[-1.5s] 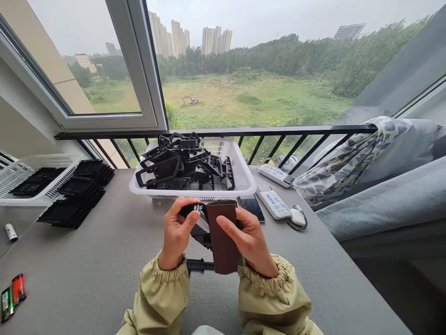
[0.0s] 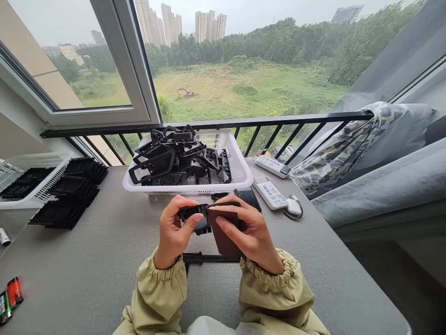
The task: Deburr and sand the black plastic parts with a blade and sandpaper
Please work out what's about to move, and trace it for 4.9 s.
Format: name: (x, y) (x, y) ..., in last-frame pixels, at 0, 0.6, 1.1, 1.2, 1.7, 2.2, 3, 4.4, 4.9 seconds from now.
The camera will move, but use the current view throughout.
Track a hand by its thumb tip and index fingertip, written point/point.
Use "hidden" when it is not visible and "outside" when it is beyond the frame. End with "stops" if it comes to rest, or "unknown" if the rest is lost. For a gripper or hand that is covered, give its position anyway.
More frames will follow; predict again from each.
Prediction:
black plastic frame part: (200, 214) (198, 212) (193, 206) (192, 208) (194, 218) (202, 216) (203, 216) (208, 204) (207, 207)
folded brown sandpaper: (225, 233) (221, 230) (218, 238) (216, 232) (216, 234) (225, 236) (229, 230) (233, 239) (232, 241)
left hand: (201, 212)/(197, 207) (197, 206)/(195, 198) (189, 200)/(188, 190) (189, 202)/(187, 191) (197, 205)/(197, 201) (193, 198)/(202, 201) (196, 202)/(204, 202) (201, 210)/(191, 200) (209, 207)/(196, 199)
right hand: (218, 216)/(207, 213) (221, 215)/(213, 210) (219, 218)/(207, 212) (217, 211)/(206, 207) (214, 213)/(205, 213) (215, 215)/(208, 218) (217, 215)/(209, 215) (227, 212)/(222, 216) (227, 212)/(221, 218)

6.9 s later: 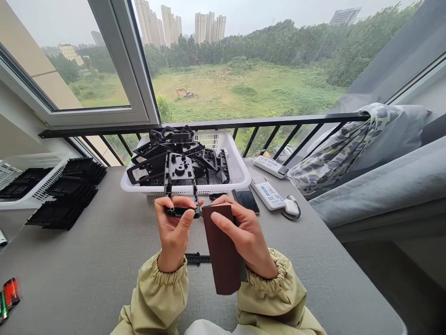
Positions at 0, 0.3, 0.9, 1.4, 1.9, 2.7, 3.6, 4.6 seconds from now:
black plastic frame part: (180, 181) (184, 181) (188, 179) (209, 191) (218, 192) (210, 190) (212, 192) (209, 187)
folded brown sandpaper: (224, 249) (226, 253) (228, 258) (237, 252) (228, 244) (219, 243) (223, 244) (225, 247)
left hand: (189, 210)/(174, 210) (189, 210)/(177, 209) (189, 210)/(184, 206) (207, 224)/(189, 212) (197, 205)/(199, 206) (176, 209)/(193, 213) (179, 213)/(197, 214) (196, 210)/(189, 219)
right hand: (212, 212)/(210, 221) (212, 211)/(213, 221) (212, 212)/(213, 225) (234, 208)/(225, 221) (227, 208)/(218, 215) (206, 221)/(197, 224) (211, 219)/(202, 220) (215, 217)/(210, 224)

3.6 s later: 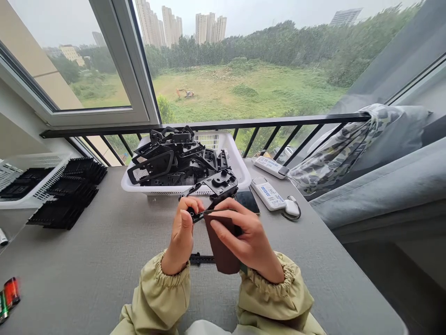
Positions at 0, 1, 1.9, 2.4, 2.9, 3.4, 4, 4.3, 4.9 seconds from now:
black plastic frame part: (213, 192) (210, 187) (206, 184) (206, 186) (203, 183) (203, 182) (209, 187) (210, 196) (206, 193)
folded brown sandpaper: (224, 244) (226, 247) (225, 247) (224, 249) (221, 246) (219, 245) (226, 250) (244, 244) (232, 242)
left hand: (180, 213)/(198, 214) (197, 210)/(190, 218) (193, 214)/(192, 220) (189, 205)/(184, 214) (195, 214)/(194, 219) (194, 211)/(189, 219) (195, 205)/(179, 216) (188, 199)/(181, 205) (193, 203)/(167, 189)
right hand: (212, 219)/(203, 220) (216, 217)/(211, 224) (214, 215)/(209, 223) (213, 218)/(207, 225) (211, 213)/(208, 222) (213, 215)/(206, 221) (217, 214)/(213, 223) (247, 206)/(240, 214) (233, 209)/(225, 213)

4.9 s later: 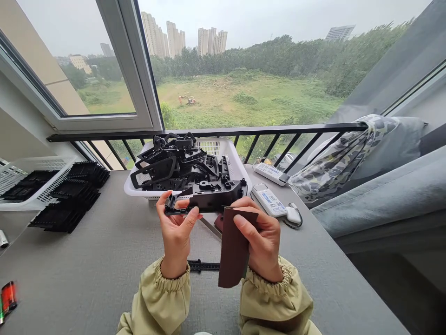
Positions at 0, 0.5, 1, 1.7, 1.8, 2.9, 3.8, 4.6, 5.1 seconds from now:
black plastic frame part: (209, 198) (210, 196) (206, 194) (205, 195) (205, 195) (209, 201) (188, 203) stops
folded brown sandpaper: (235, 247) (229, 244) (222, 247) (222, 249) (222, 251) (239, 247) (226, 254) (225, 253) (232, 260)
left hand: (197, 207)/(170, 193) (197, 208)/(170, 197) (204, 218)/(187, 215) (203, 217)/(184, 213) (202, 216)/(183, 212) (197, 206)/(190, 197) (203, 217)/(200, 207) unknown
right hand: (235, 214)/(228, 218) (227, 215)/(221, 217) (215, 214)/(208, 220) (214, 217)/(207, 220) (213, 220)/(205, 222) (245, 215)/(238, 217) (219, 219)/(215, 225) (217, 217)/(213, 223) (227, 216)/(222, 225)

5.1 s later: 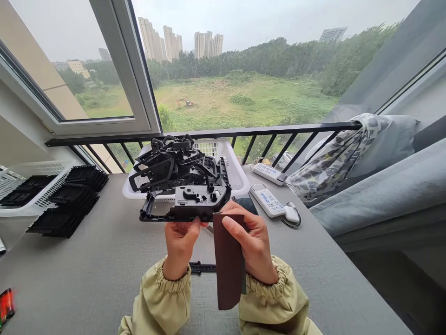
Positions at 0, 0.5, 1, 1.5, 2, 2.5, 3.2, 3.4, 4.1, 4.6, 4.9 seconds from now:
folded brown sandpaper: (229, 261) (223, 261) (228, 258) (225, 256) (226, 256) (242, 262) (230, 258) (227, 258) (231, 256) stops
left hand: (199, 216)/(200, 217) (210, 219)/(205, 207) (204, 217)/(202, 207) (203, 221)/(198, 208) (202, 222)/(196, 208) (199, 218)/(192, 207) (198, 221)/(192, 205) (203, 215)/(195, 205) (197, 219)/(194, 204) (205, 225)/(198, 209) (201, 220)/(196, 208)
right hand: (223, 217)/(218, 227) (217, 223)/(212, 229) (220, 221)/(216, 228) (216, 221)/(214, 231) (216, 222)/(214, 231) (238, 212)/(233, 225) (229, 220)/(222, 225) (224, 222)/(219, 227) (229, 218)/(224, 225) stops

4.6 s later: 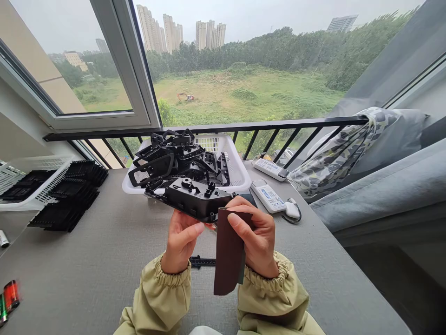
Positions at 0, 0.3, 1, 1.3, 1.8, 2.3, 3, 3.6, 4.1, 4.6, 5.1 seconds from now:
black plastic frame part: (192, 197) (192, 197) (210, 184) (212, 184) (213, 186) (213, 186) (213, 186) (206, 187) (188, 205) (190, 198) (171, 200)
folded brown sandpaper: (230, 250) (230, 250) (218, 236) (219, 238) (219, 240) (221, 239) (221, 241) (240, 240) (231, 251) (225, 248) (221, 251)
left hand: (204, 220)/(198, 204) (200, 215)/(196, 203) (207, 206)/(204, 207) (206, 207)/(200, 211) (207, 209)/(196, 214) (207, 209)/(192, 217) (207, 210)/(196, 215) (203, 209)/(194, 207) (213, 221)/(210, 216) (210, 211)/(202, 211) (179, 205)/(188, 201)
right hand: (228, 213)/(223, 219) (228, 213)/(224, 220) (224, 213)/(219, 212) (229, 216)/(225, 213) (228, 220)/(225, 217) (233, 220)/(232, 215) (234, 221)/(232, 216) (260, 202)/(251, 213) (239, 203)/(233, 219) (233, 206)/(226, 216) (213, 213)/(210, 223)

